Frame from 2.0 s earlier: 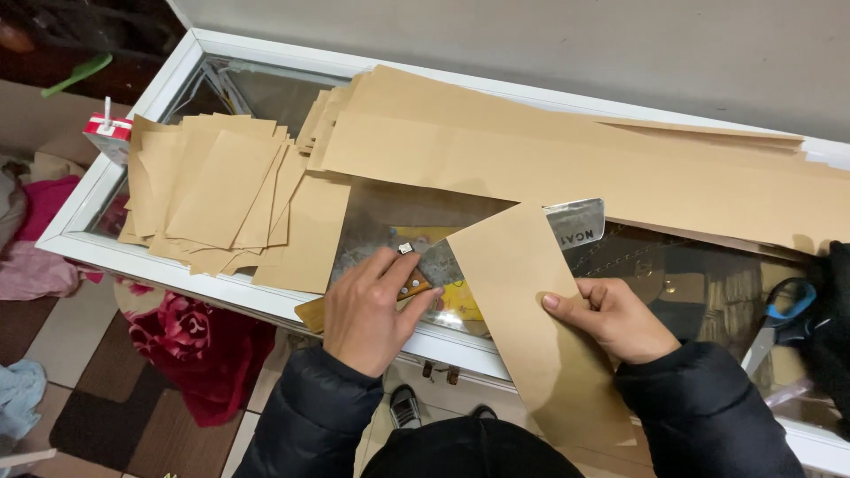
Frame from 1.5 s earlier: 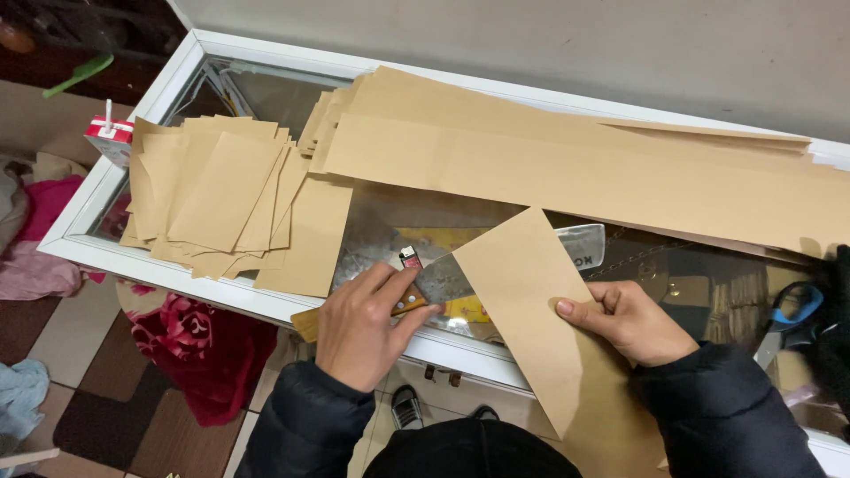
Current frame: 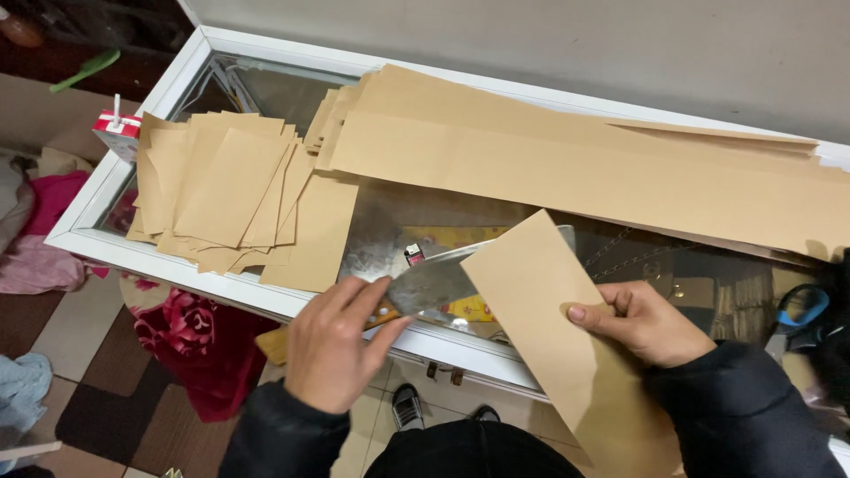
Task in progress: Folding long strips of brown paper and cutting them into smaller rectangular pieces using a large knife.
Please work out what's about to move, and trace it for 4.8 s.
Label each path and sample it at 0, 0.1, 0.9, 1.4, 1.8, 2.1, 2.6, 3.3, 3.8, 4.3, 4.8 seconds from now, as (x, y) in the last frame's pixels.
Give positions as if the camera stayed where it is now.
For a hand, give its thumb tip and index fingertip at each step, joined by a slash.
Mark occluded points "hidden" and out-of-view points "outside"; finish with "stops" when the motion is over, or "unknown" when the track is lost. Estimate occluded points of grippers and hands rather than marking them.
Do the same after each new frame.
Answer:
large knife with wooden handle: (420, 289) (438, 282) (410, 274) (334, 232) (337, 225) stops
brown paper strip: (558, 328) (546, 329) (552, 336) (585, 308) (584, 256) (548, 264) (462, 270) (549, 289) (555, 294) (551, 305) (549, 304)
brown paper strip: hidden hidden hidden hidden (568, 295) (610, 266) stops
left hand: (410, 320)/(388, 282) (430, 315)/(408, 275) (395, 306)/(375, 263) (336, 265)/(308, 241) (339, 246)/(310, 226) (437, 282)/(435, 250) (367, 219)/(367, 251) (562, 326)/(581, 285) (602, 361)/(595, 302) (506, 308)/(513, 267) (502, 306)/(510, 266)
right hand: (568, 313)/(566, 329) (558, 315)/(554, 331) (563, 318)/(563, 335) (567, 265)/(571, 266) (596, 233)/(584, 207) (569, 236)/(557, 227) (575, 341)/(572, 347) (613, 304)/(609, 314) (605, 301)/(618, 320) (607, 315)/(610, 328) (609, 318)/(613, 333)

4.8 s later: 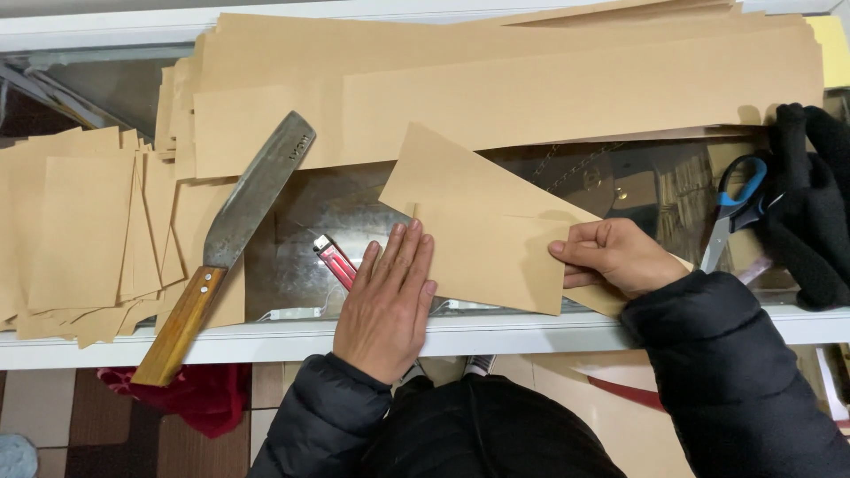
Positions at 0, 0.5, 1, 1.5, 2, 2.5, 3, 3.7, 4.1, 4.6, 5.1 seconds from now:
red lighter: (337, 263) (337, 263) (337, 263) (337, 263) (324, 266) (359, 255) (388, 221) (390, 232) (383, 300) (386, 219) (389, 239)
brown paper strip: (487, 259) (488, 260) (489, 260) (467, 263) (465, 256) stops
left hand: (433, 285)/(430, 237) (433, 285)/(431, 239) (446, 293)/(427, 241) (451, 300)/(414, 239) (343, 266)/(277, 229) (381, 266)/(377, 239) (400, 237)/(400, 220) (399, 250)/(398, 234) (390, 311)/(397, 290) (402, 235)/(397, 219) (404, 258)/(401, 237)
right hand: (554, 249)/(561, 262) (550, 250)/(558, 263) (552, 244)/(561, 256) (437, 270)/(433, 244) (431, 269)/(429, 242) (426, 271)/(427, 239) (419, 280)/(419, 237) stops

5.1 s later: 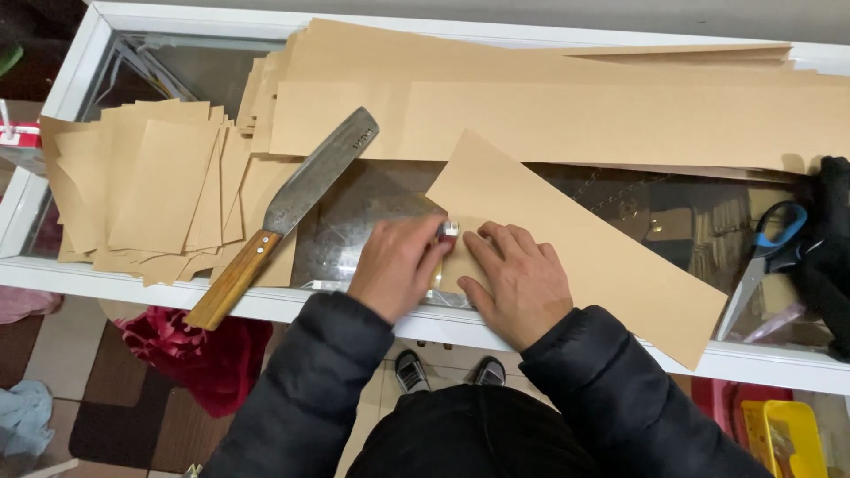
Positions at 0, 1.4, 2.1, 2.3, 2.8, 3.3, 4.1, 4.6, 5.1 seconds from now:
large knife with wooden handle: (284, 214) (284, 214) (284, 214) (284, 221) (322, 221) (370, 236) (430, 227) (425, 228) (420, 244)
red lighter: (444, 231) (357, 303) stops
brown paper strip: (502, 262) (497, 278) (490, 250) (529, 226) (568, 215) (580, 219) (508, 243) (508, 252) (514, 258)
left hand: (451, 253)/(451, 234) (465, 261)/(449, 241) (389, 237)/(377, 204) (294, 257)/(259, 220) (315, 268)/(287, 234) (356, 277)/(333, 242) (414, 265)/(396, 232) (409, 268)/(390, 234) (397, 285)/(381, 249)
right hand: (464, 282)/(467, 240) (511, 279)/(533, 248) (503, 287)/(518, 285) (543, 253)/(547, 260) (568, 238)/(568, 244) (590, 240)/(572, 236) (504, 270)/(517, 272) (505, 279)/(516, 280) (514, 282)/(525, 283)

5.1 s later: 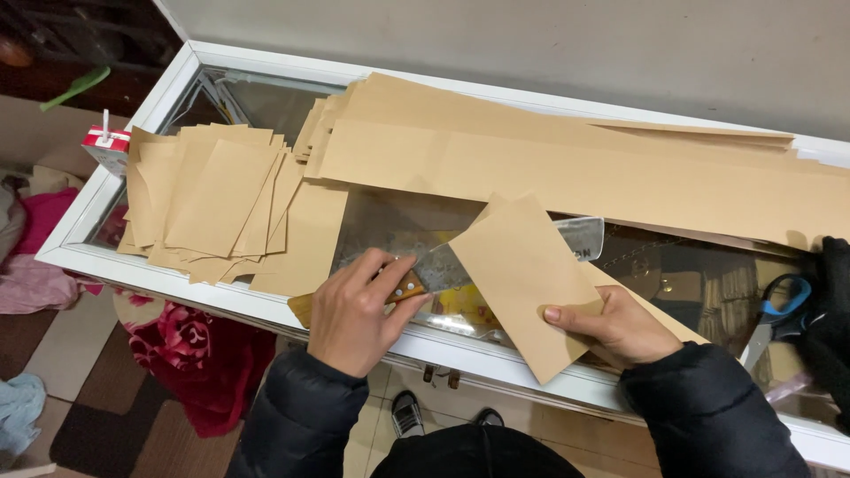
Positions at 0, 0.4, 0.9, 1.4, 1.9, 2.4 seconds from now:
large knife with wooden handle: (444, 267) (395, 274) (432, 273) (395, 277) (419, 276) (330, 243)
brown paper strip: (529, 288) (556, 286) (513, 295) (537, 303) (510, 313) (513, 287)
left hand: (421, 298)/(411, 264) (375, 310)/(359, 275) (423, 302)/(404, 267) (377, 312)/(360, 274) (407, 308)/(390, 270) (331, 276)/(306, 249)
right hand: (527, 309)/(537, 313) (569, 313)/(565, 312) (534, 323)/(525, 320) (558, 330)/(551, 331) (532, 339)/(528, 340) (531, 312)/(522, 313)

